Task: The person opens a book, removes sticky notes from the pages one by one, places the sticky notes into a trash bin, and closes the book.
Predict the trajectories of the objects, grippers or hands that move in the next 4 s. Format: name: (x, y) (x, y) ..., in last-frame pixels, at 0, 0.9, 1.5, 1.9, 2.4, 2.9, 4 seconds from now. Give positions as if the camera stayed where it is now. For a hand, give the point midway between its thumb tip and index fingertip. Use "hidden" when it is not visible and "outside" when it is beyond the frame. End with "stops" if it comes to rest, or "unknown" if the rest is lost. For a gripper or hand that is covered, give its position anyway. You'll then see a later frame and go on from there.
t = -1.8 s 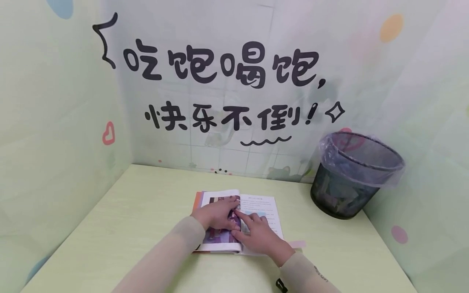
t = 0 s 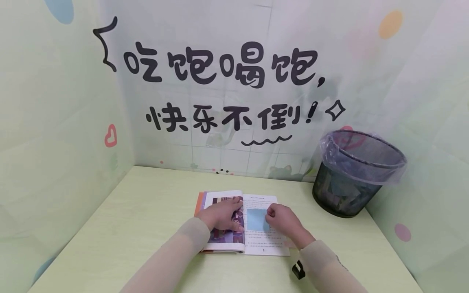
blue square sticky note: (257, 220) (284, 191) (348, 141) (360, 149) hidden hidden hidden
right hand: (260, 217) (289, 191) (354, 146) (374, 144) (338, 154) (297, 200) (296, 245)

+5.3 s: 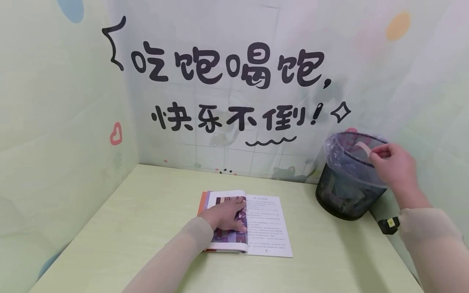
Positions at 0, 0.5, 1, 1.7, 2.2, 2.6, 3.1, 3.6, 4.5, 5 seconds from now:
orange paperback book: (246, 223) (246, 223) (242, 221) (217, 217) (213, 219) (213, 219) (212, 220) (214, 222) (237, 225) (244, 226)
left hand: (240, 216) (240, 215) (235, 213) (184, 195) (169, 195) (182, 193) (191, 207) (196, 220) (216, 230) (224, 233)
right hand: (365, 153) (359, 160) (319, 212) (317, 224) (304, 222) (289, 211) (267, 214) (259, 222) (263, 227) (268, 230)

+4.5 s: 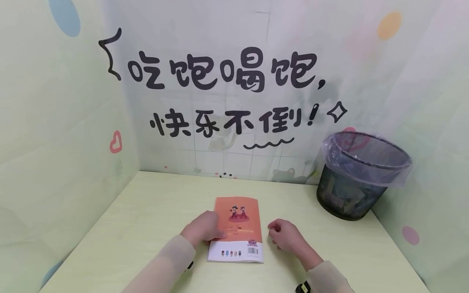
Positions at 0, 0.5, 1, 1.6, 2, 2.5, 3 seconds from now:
orange paperback book: (237, 229) (243, 229) (247, 229) (252, 230) (268, 229) (301, 223) hidden
left hand: (216, 234) (223, 236) (227, 236) (230, 234) (220, 214) (214, 210) unknown
right hand: (263, 230) (267, 233) (271, 234) (263, 237) (277, 217) (297, 201) unknown

